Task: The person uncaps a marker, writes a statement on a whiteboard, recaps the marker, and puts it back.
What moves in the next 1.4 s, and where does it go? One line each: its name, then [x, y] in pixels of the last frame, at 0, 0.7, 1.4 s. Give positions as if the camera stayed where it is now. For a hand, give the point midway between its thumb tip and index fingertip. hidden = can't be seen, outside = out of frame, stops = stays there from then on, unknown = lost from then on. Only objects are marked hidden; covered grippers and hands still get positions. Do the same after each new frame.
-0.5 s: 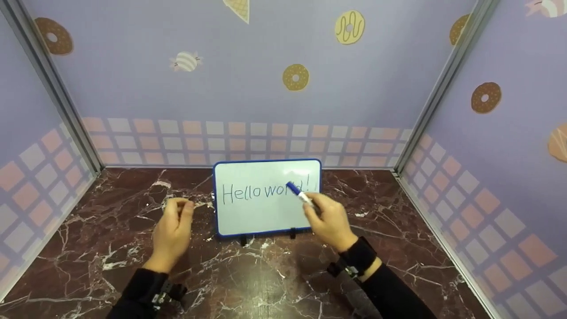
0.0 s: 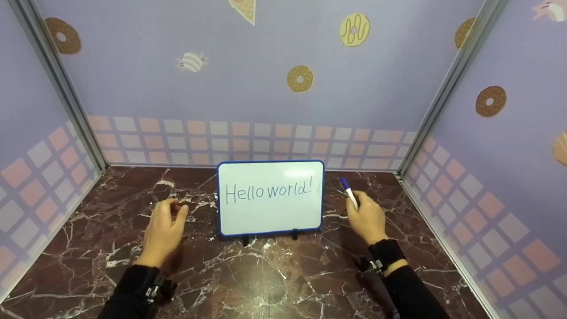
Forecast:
white marker with blue cap: [349, 192] [346, 215] [346, 215]
left hand: [180, 199] [190, 212] [193, 223]
right hand: [347, 192] [343, 216] [344, 218]

